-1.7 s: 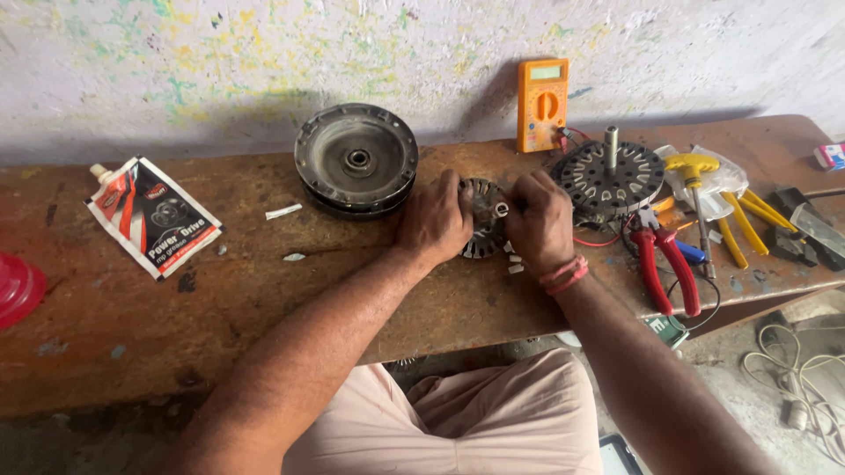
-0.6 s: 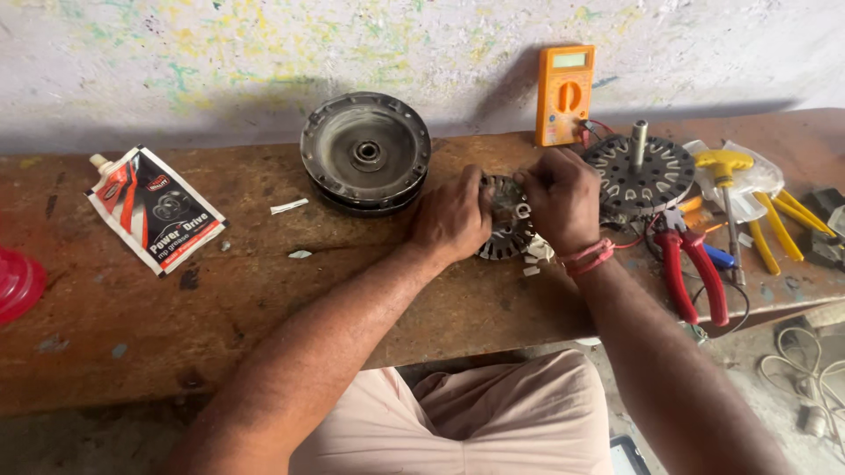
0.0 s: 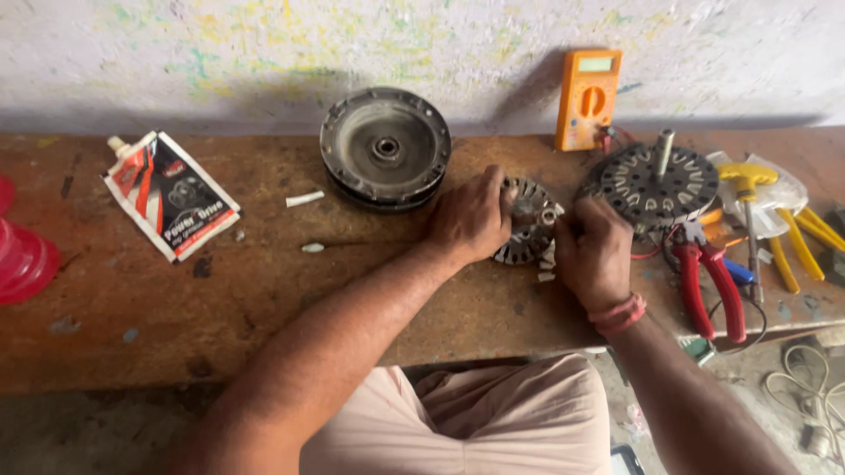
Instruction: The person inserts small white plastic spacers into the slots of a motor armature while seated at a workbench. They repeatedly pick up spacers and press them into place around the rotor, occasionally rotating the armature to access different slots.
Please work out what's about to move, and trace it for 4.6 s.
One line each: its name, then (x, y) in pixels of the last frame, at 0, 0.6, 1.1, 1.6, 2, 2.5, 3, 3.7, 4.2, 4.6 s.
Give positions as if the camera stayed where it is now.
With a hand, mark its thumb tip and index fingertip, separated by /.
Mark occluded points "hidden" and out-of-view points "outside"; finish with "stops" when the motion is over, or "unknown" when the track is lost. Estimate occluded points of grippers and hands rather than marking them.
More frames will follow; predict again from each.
bare slotted metal armature with shaft: (526, 222) (522, 222) (523, 213) (523, 191) (509, 203) (516, 193) (530, 204) (532, 216) (563, 219) (555, 206)
green-backed sandpaper piece: hidden (553, 179) (578, 173) (587, 180) (548, 181) (550, 171) (545, 180) (542, 249) hidden hidden
left hand: (507, 189)/(494, 185) (510, 195)/(500, 187) (531, 276)/(483, 189) (532, 203)/(502, 198) (519, 175)/(496, 196) (526, 192)/(508, 176) (544, 261)/(523, 152) (534, 282)/(544, 162) (547, 251)/(593, 212) (517, 193)/(533, 167)
right hand: (556, 211)/(567, 215) (559, 167)/(567, 177) (590, 160)/(596, 171) (607, 163)/(613, 160) (560, 184)/(556, 179) (560, 186)/(550, 176) (562, 192)/(553, 178) (542, 227)/(546, 222) (569, 241)/(559, 245) (561, 227)/(552, 203)

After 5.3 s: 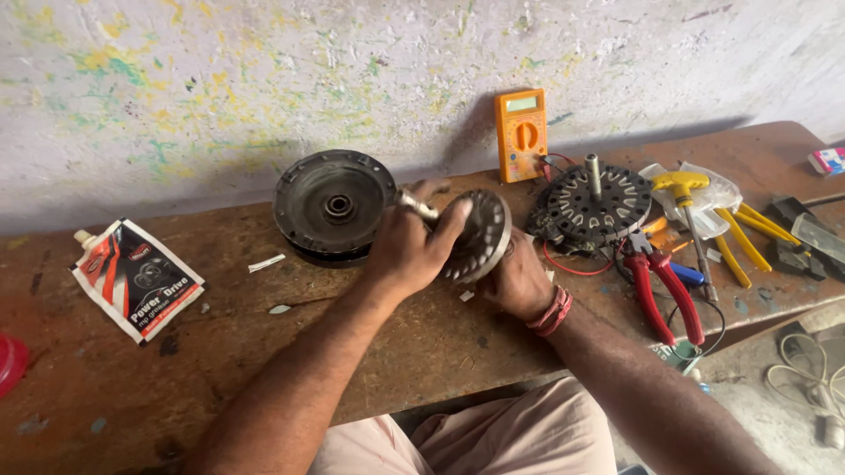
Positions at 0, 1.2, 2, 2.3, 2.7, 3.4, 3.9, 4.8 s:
left hand: (464, 213)/(457, 196) (473, 223)/(452, 190) (472, 236)/(460, 182) (464, 235)/(447, 174) (470, 232)/(457, 191) (469, 225)/(448, 209) (461, 223)/(432, 210) (474, 225)/(437, 193)
right hand: (476, 274)/(470, 239) (469, 283)/(466, 232) (476, 279)/(469, 240) (471, 273)/(471, 234) (475, 274)/(455, 248) (474, 268)/(455, 248) (477, 266)/(456, 243) (482, 266)/(467, 237)

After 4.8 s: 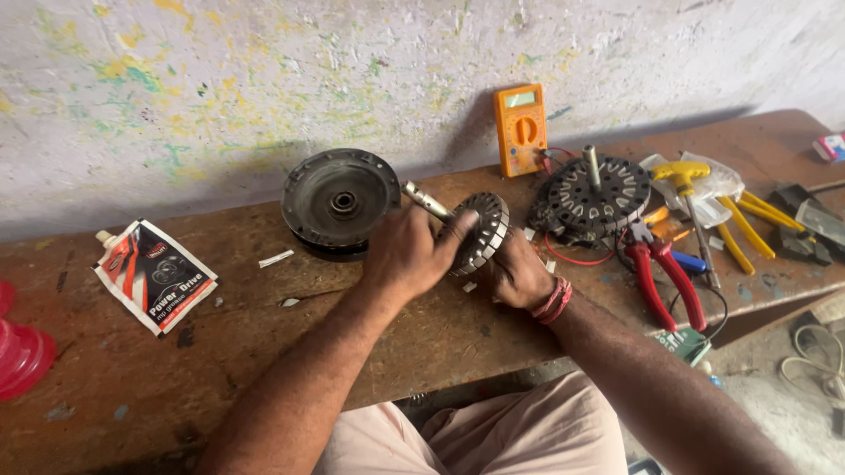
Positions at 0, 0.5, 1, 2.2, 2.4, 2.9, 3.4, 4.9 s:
bare slotted metal armature with shaft: (475, 234) (464, 234) (442, 213) (443, 224) (442, 220) (446, 221) (469, 223) (457, 236)
green-backed sandpaper piece: hidden hidden (498, 214) (510, 217) (500, 223) (469, 233) hidden hidden
left hand: (470, 216)/(435, 187) (457, 209)/(454, 228) (422, 187)/(437, 218) (459, 258)/(454, 196) (454, 260)/(454, 190) (456, 254)/(465, 191) (459, 229)/(427, 167) (470, 210)/(433, 194)
right hand: (481, 258)/(466, 230) (475, 256)/(466, 234) (500, 217)/(501, 196) (515, 215)/(508, 195) (492, 243)/(490, 213) (464, 249)/(471, 228) (485, 246)/(485, 210) (469, 266)/(465, 249)

